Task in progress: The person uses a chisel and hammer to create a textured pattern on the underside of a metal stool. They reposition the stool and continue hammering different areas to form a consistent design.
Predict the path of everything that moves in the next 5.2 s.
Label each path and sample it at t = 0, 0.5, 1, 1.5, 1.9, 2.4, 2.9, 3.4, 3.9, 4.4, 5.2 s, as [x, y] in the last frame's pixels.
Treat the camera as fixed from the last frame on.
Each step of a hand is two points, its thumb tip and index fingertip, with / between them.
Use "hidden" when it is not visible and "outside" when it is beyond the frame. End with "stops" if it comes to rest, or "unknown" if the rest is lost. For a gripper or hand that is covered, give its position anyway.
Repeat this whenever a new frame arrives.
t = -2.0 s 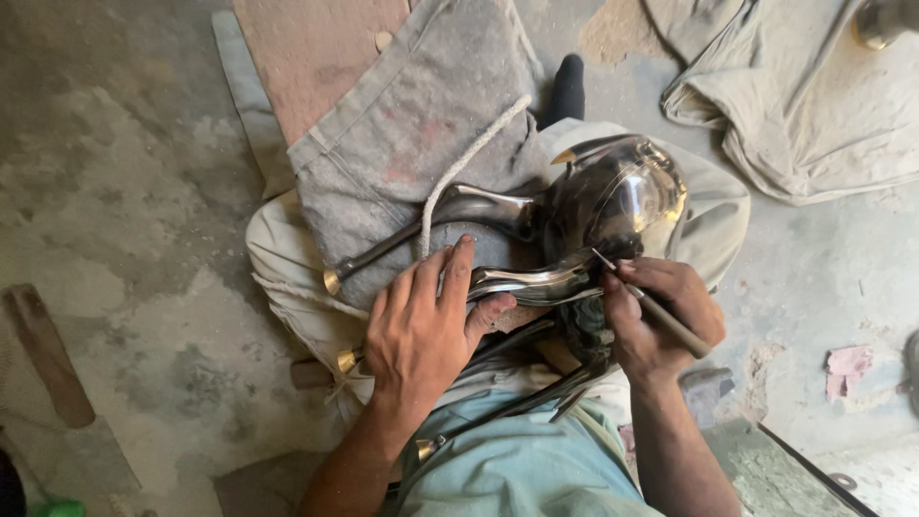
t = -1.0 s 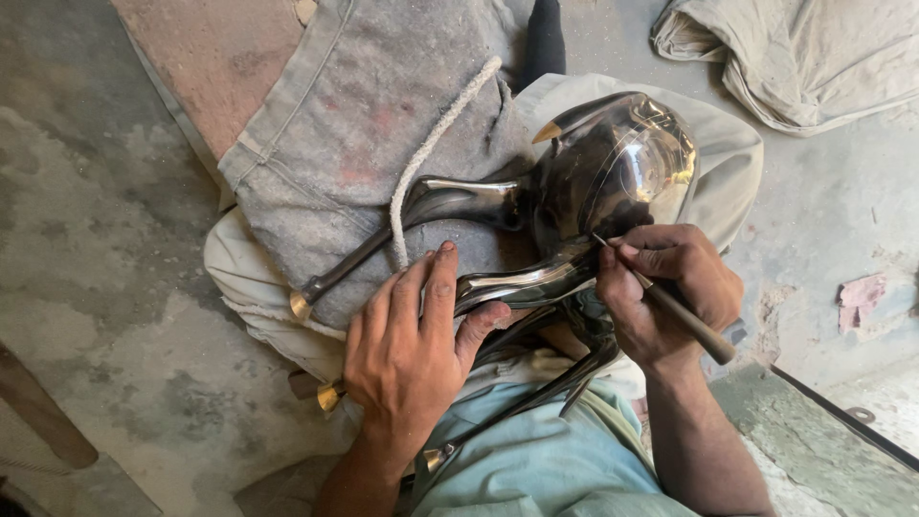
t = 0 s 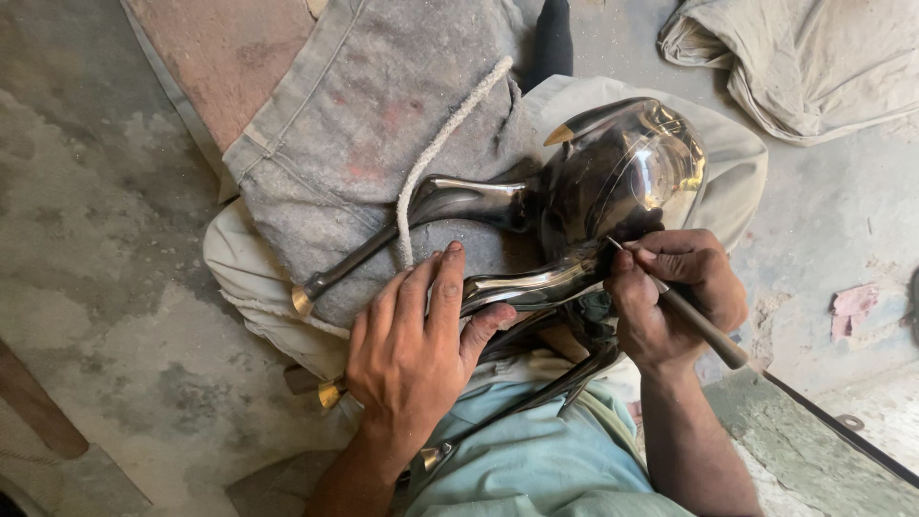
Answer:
polished metal deer figure: [596, 233] [595, 233] [596, 233] [597, 231] [596, 230] [612, 252] [634, 275] [634, 275] [630, 271] [622, 259] [618, 248]
wooden-handled engraving chisel: [684, 309] [683, 318] [678, 320] [652, 318] [641, 318] [661, 350] [570, 419] [495, 260] hidden hidden hidden
black metal divider compass: hidden hidden hidden hidden hidden hidden hidden [587, 404] [796, 309] [716, 281] [680, 269]
left hand: [511, 311]/[453, 245] [510, 308]/[453, 245] [511, 310]/[455, 243] [511, 307]/[454, 243] [511, 310]/[455, 242] [511, 316]/[456, 254] [583, 437]/[576, 408] [509, 280]/[484, 252] [600, 251]/[582, 164] [604, 286]/[563, 148] [596, 276]/[575, 159]
right hand: [627, 252]/[649, 267] [627, 255]/[649, 278] [635, 265]/[646, 278] [625, 249]/[643, 266] [606, 248]/[628, 266] [619, 388]/[619, 369] [583, 430]/[597, 392] [605, 401]/[578, 378] [803, 362]/[818, 316] [720, 326]/[711, 256] [675, 320]/[654, 247]

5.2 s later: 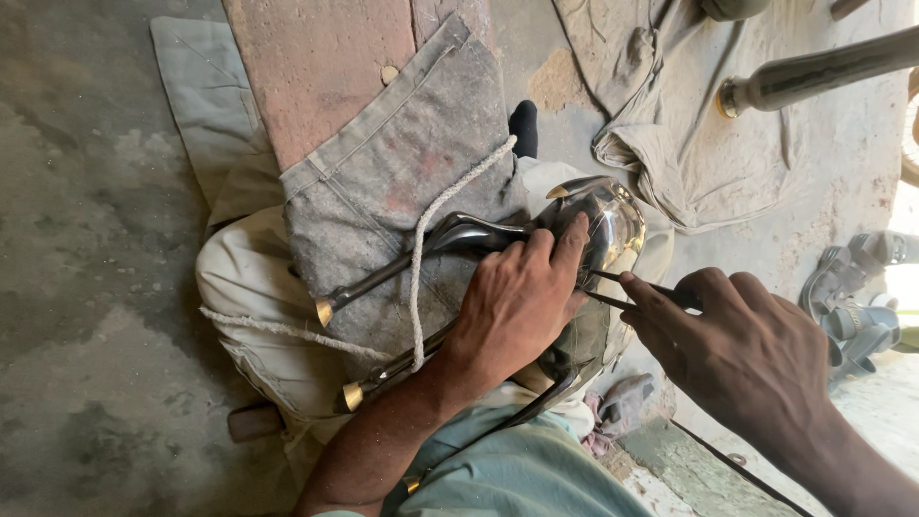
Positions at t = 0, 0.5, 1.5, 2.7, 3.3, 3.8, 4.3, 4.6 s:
polished metal deer figure: [592, 284] [595, 285] [577, 293] [576, 293] [579, 298] [608, 310] [598, 300] [602, 297]
wooden-handled engraving chisel: hidden hidden hidden [554, 213] [554, 218] [575, 315] [584, 337] [588, 344]
black metal divider compass: [642, 294] [630, 298] [621, 289] [616, 270] [621, 290] [664, 367] [645, 355] [637, 349]
left hand: [581, 301]/[572, 214] [574, 314]/[575, 217] [556, 252]/[537, 199] [553, 256]/[540, 199] [557, 254]/[542, 197] [570, 318]/[573, 280] [597, 324]/[558, 278] [606, 324]/[561, 280]
right hand: [640, 331]/[624, 279] [641, 335]/[621, 281] [644, 284]/[599, 281] [670, 301]/[624, 276] [630, 325]/[641, 289] [648, 388]/[678, 344] [636, 376]/[660, 345] [630, 375]/[651, 341]

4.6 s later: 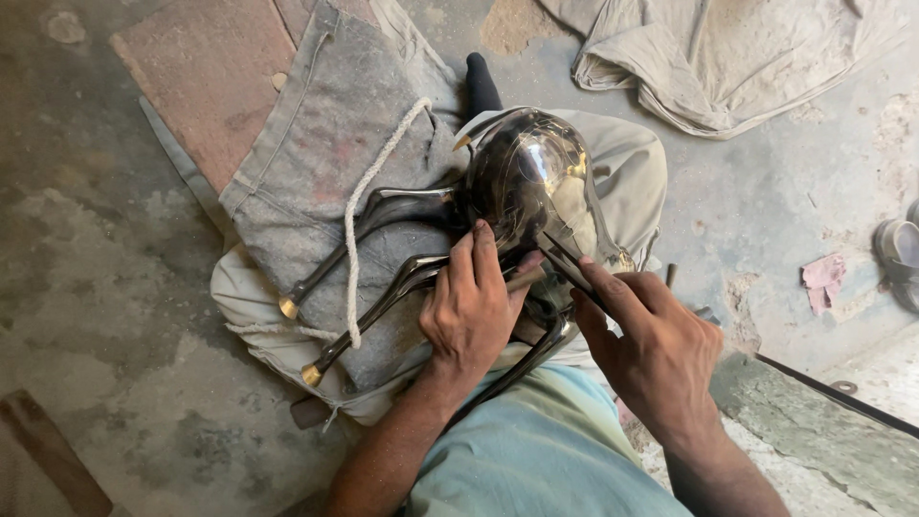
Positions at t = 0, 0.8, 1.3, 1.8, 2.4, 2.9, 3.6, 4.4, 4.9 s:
polished metal deer figure: [543, 227] [543, 221] [542, 219] [541, 217] [542, 221] [542, 224] [539, 222] [541, 218] [526, 203]
wooden-handled engraving chisel: [523, 279] [522, 278] [521, 275] [518, 277] [487, 298] [459, 310] [452, 304] stops
black metal divider compass: [577, 273] [569, 264] [571, 253] [567, 267] [536, 265] [548, 269] [490, 283] [492, 274] [557, 253]
left hand: [540, 255]/[478, 220] [545, 254]/[478, 218] [542, 250]/[478, 216] [529, 254]/[480, 215] [493, 274]/[450, 233] [482, 290]/[421, 237] [471, 288]/[424, 239] [459, 283]/[423, 239] [464, 289]/[422, 241]
right hand: [578, 302]/[588, 261] [576, 299]/[582, 264] [593, 290]/[563, 253] [563, 301]/[586, 259] [547, 308]/[540, 268] [572, 313]/[563, 277] [500, 318]/[504, 266] [512, 320]/[504, 263] [543, 258]/[540, 248]

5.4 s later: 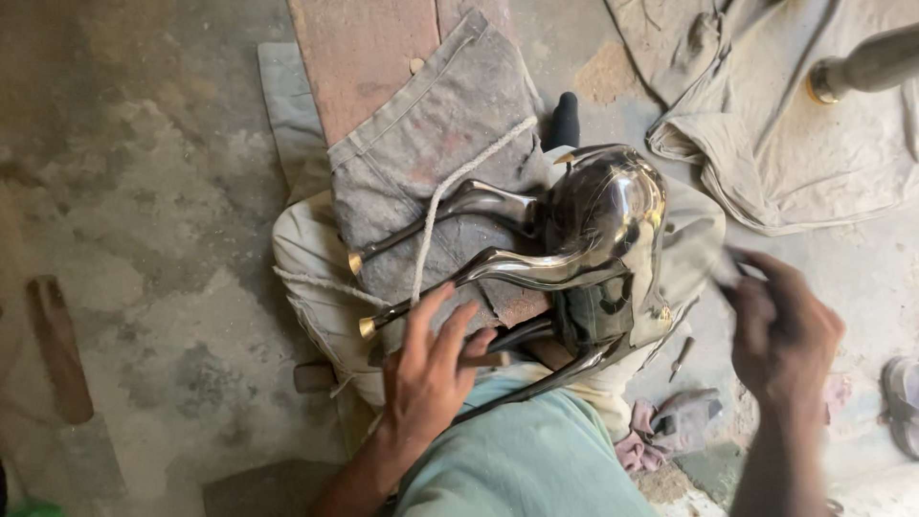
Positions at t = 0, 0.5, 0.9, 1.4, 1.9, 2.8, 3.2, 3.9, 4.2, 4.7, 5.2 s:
polished metal deer figure: [596, 258] [596, 258] [596, 258] [604, 253] [600, 269] [607, 275] [607, 275] [606, 275] [606, 275] [608, 257] [595, 265]
wooden-handled engraving chisel: [481, 360] [527, 417] [597, 414] [595, 312] [603, 257] [584, 230] [585, 221] [579, 222] [580, 218] [820, 272] [734, 345]
black metal divider compass: [740, 279] [640, 383] stops
left hand: [491, 335]/[468, 298] [566, 431]/[548, 336] [579, 445]/[551, 339] [474, 286]/[444, 263] [478, 278]/[435, 262] [487, 278]/[439, 263] [486, 278]/[439, 262] [486, 277]/[441, 261] [487, 278]/[439, 259] [483, 280]/[440, 258] [469, 282]/[423, 289]
right hand: [750, 257]/[743, 241] [688, 350]/[698, 329] [557, 385]/[555, 375] [566, 300]/[571, 284] [567, 275]/[548, 252] [573, 264]/[557, 264] [576, 258]/[562, 260] [566, 259]/[543, 258] [566, 254]/[562, 256] [792, 243]/[784, 227] [721, 312]/[704, 315]

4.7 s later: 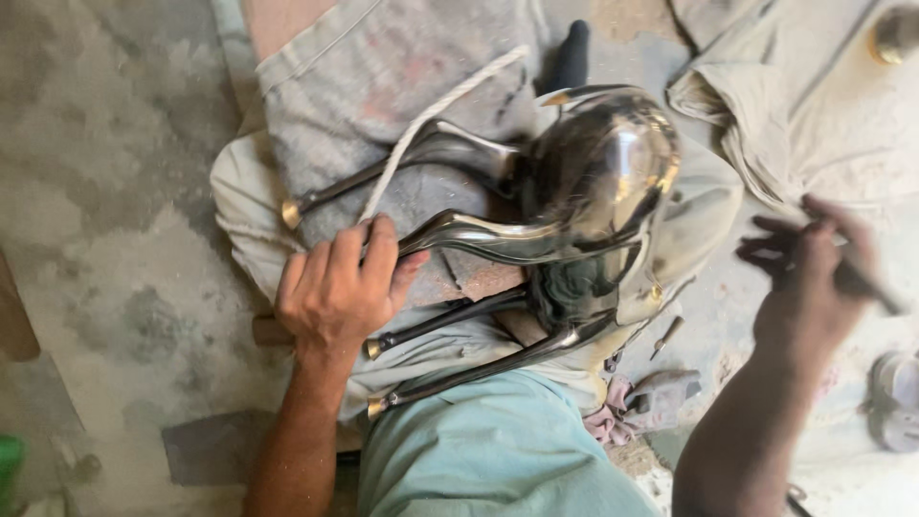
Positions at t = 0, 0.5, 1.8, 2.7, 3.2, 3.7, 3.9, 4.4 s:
polished metal deer figure: [592, 230] [600, 254] [457, 138] [438, 332] [389, 274] [394, 247] [382, 186] [368, 179]
wooden-handled engraving chisel: [847, 270] [725, 345] [384, 353] [590, 109] [605, 113] [611, 114] [612, 114] [621, 156]
white rope: [399, 149] [399, 149] [155, 235] outside outside outside [168, 84] [267, 142]
left hand: [426, 250]/[379, 218] [410, 251]/[354, 255] [25, 274]/outside unknown
right hand: [819, 231]/[813, 209] [716, 306]/[696, 307] [368, 323]/[391, 313] outside/[628, 53] outside/[511, 58] [536, 32]/[526, 51] [574, 41]/[560, 48] [611, 99]/[576, 100]

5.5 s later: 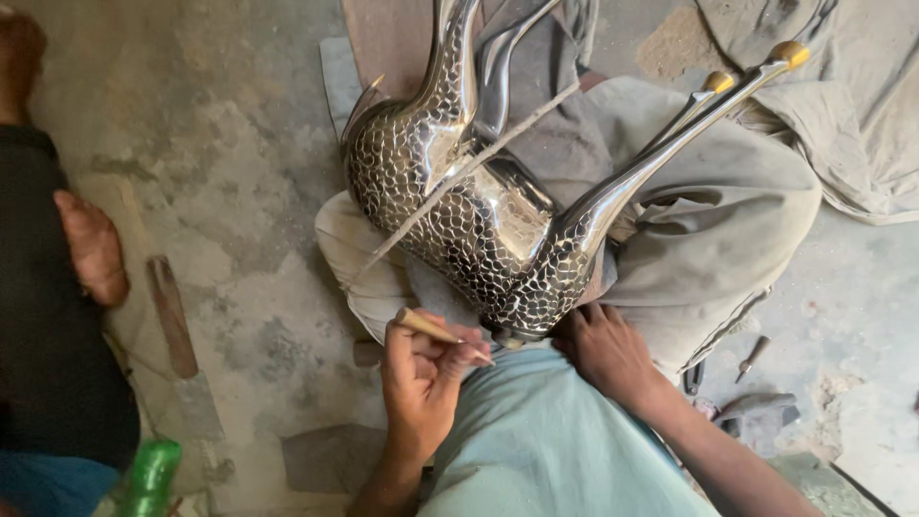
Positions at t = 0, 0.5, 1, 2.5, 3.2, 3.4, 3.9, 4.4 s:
wooden-handled engraving chisel: [442, 335] [505, 214] [592, 204] [609, 219] [604, 219] [600, 218] [548, 195] [600, 178]
wooden block mallet: hidden [654, 326] [827, 216] [827, 203] [730, 251] [724, 257] [745, 292] [830, 230]
left hand: [461, 344]/[445, 327] [541, 240]/[515, 203] [588, 242]/[596, 197] [577, 239]/[608, 204] [579, 242]/[612, 200] [581, 246]/[616, 199] [583, 216]/[580, 187] [613, 211]/[610, 175]
right hand: [545, 333]/[567, 306] [714, 341]/[715, 325] [775, 284]/[825, 252] [793, 240]/[791, 187] [786, 260]/[755, 228] [786, 273]/[751, 249] [783, 289]/[804, 258] [767, 278]/[812, 279]

